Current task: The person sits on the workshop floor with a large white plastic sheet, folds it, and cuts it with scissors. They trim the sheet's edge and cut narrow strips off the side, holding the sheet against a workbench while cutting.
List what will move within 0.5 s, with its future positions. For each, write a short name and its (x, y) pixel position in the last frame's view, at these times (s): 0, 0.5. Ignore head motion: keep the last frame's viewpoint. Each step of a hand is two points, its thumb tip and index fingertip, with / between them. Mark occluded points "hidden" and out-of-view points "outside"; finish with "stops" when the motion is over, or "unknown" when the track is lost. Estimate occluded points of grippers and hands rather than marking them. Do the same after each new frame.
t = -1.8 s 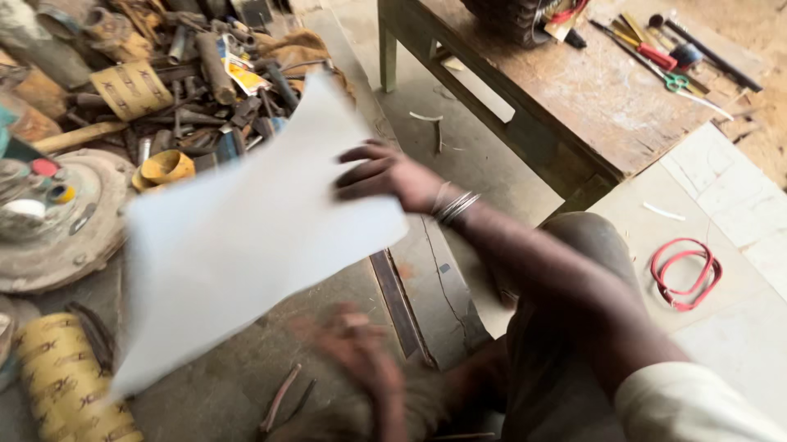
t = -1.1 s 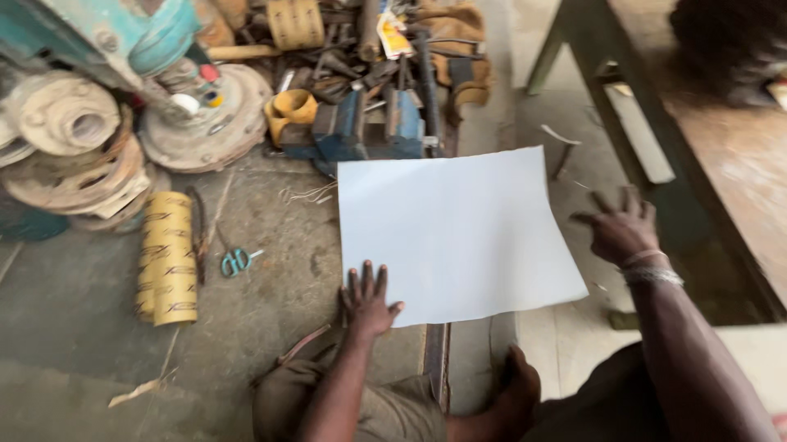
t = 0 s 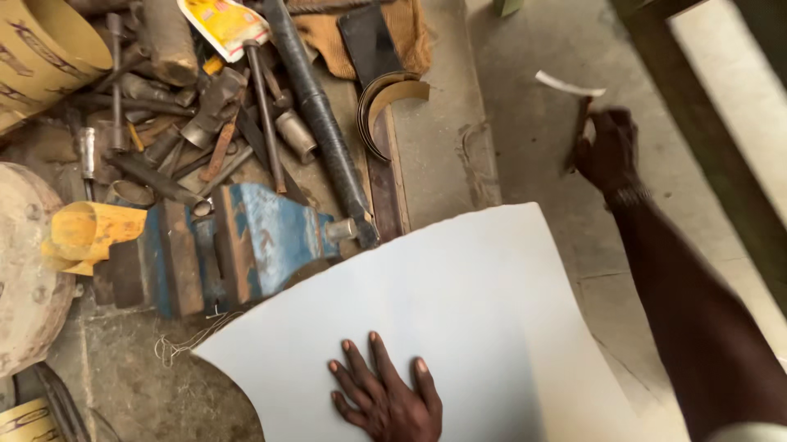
narrow white plastic strip: (569, 87) (552, 119)
right hand: (576, 129)/(584, 98) (523, 117)/(526, 117)

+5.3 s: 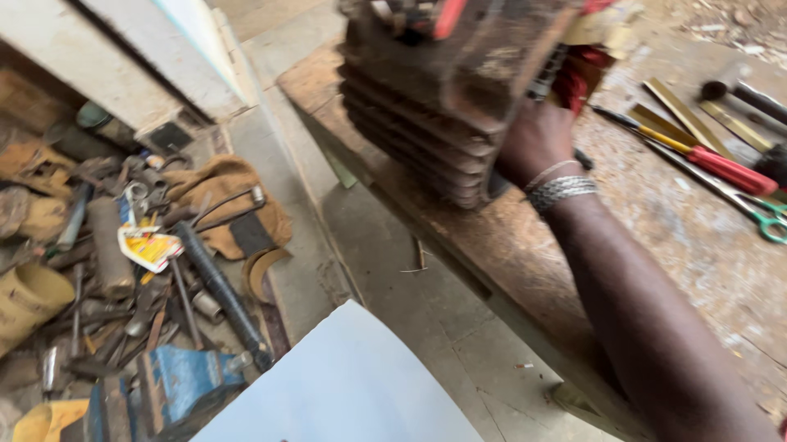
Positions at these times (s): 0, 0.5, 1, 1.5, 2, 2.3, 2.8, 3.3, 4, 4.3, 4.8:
large white plastic sheet: hidden outside (350, 427) (332, 440) outside outside outside outside outside outside outside
right hand: (499, 132)/(511, 132) (564, 104)/(574, 96) (391, 327)/(388, 310) outside outside outside outside outside outside outside outside

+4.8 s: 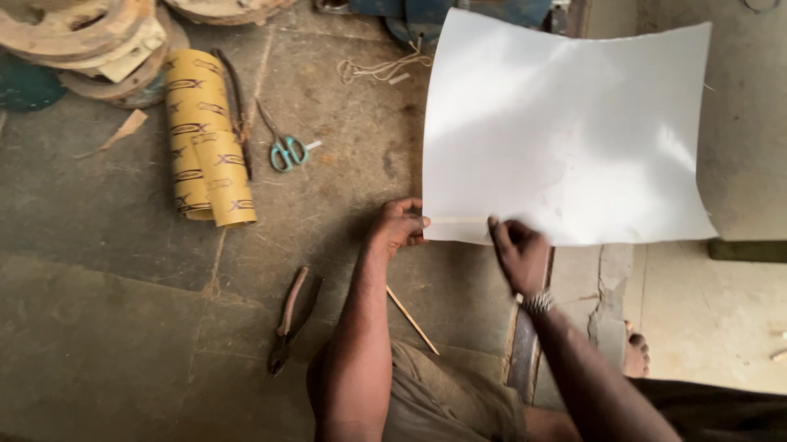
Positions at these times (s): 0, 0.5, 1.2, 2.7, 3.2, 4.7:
narrow white plastic strip: (460, 220) (466, 222) (466, 235) (466, 236) (466, 236) (447, 224)
left hand: (433, 216)/(434, 204) (434, 218)/(435, 205) (433, 228)/(431, 205) (434, 226)/(436, 207) (432, 229)/(433, 216) (462, 207)/(460, 218)
right hand: (491, 218)/(492, 237) (471, 219)/(469, 223) (469, 229)/(464, 228) (463, 230)/(461, 228) (465, 231)/(464, 229) (476, 221)/(472, 228)

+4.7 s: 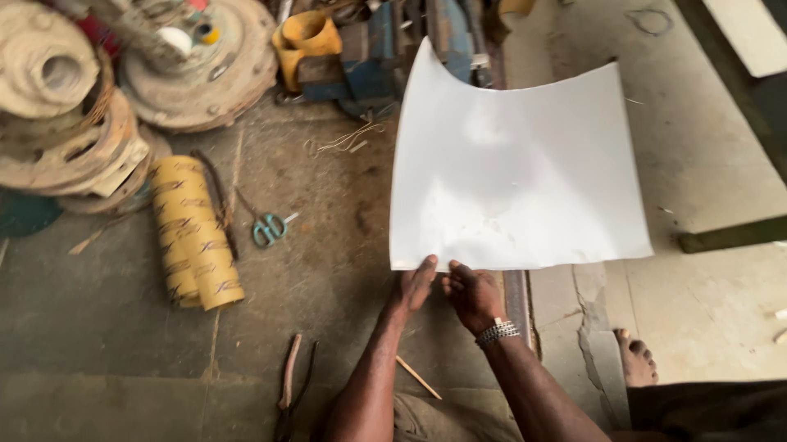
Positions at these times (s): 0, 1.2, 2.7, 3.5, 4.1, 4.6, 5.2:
narrow white plastic strip: (428, 266) hidden (442, 274) stops
teal-handled scissors: (262, 219) (287, 217) (496, 314) stops
left hand: (438, 248)/(440, 259) (471, 237)/(475, 258) (467, 274)/(484, 302) stops
right hand: (454, 259)/(452, 266) (292, 232)/(303, 213) (502, 332)/(482, 321) stops

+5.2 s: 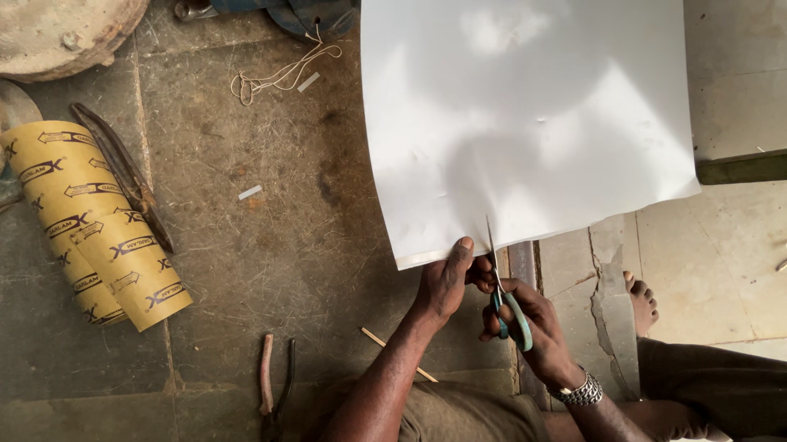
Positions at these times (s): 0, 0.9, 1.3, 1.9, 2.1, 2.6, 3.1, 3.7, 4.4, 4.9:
large white plastic sheet: (529, 108) (532, 106) (524, 102) (516, 132) (504, 126) (473, 110) (462, 106) (468, 103) (487, 106) (477, 101)
narrow white plastic strip: (435, 255) (435, 255) (413, 234) (347, 293) (260, 351) (275, 347) stops
teal-handled scissors: (500, 290) (500, 290) (509, 326) (507, 353) stops
left hand: (464, 243)/(483, 261) (464, 242)/(483, 261) (436, 217)/(454, 240) (388, 280)/(387, 287) (306, 333)/(273, 322) (339, 229)/(347, 220) (418, 229)/(340, 188) (430, 234)/(408, 190) (435, 259)/(420, 191) (432, 259)/(422, 189)
right hand: (501, 306)/(485, 292) (501, 305)/(485, 293) (513, 340)/(509, 316) (434, 205)/(447, 154) (432, 207)/(437, 157) (421, 211)/(412, 164) (414, 213)/(412, 171) (436, 185)/(435, 169) (454, 222)/(474, 213) (454, 221)/(474, 211)

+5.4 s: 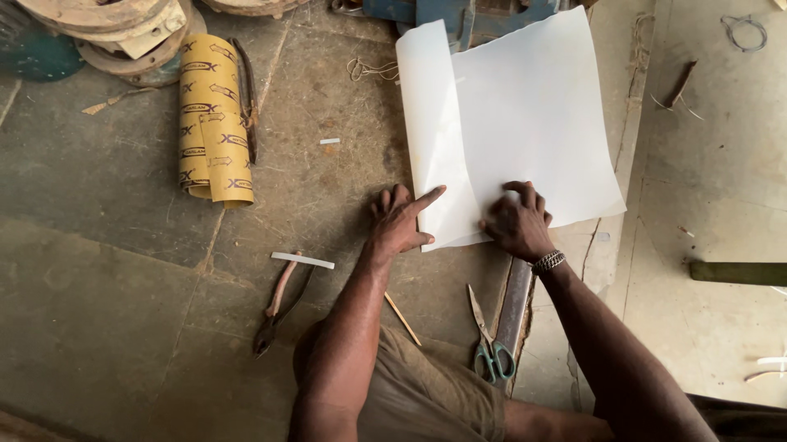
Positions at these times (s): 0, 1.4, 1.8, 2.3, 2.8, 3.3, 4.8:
right hand: (481, 228)/(492, 210) (477, 243)/(480, 188) (479, 237)/(480, 187) (484, 237)/(485, 184) (482, 242)/(485, 183) stops

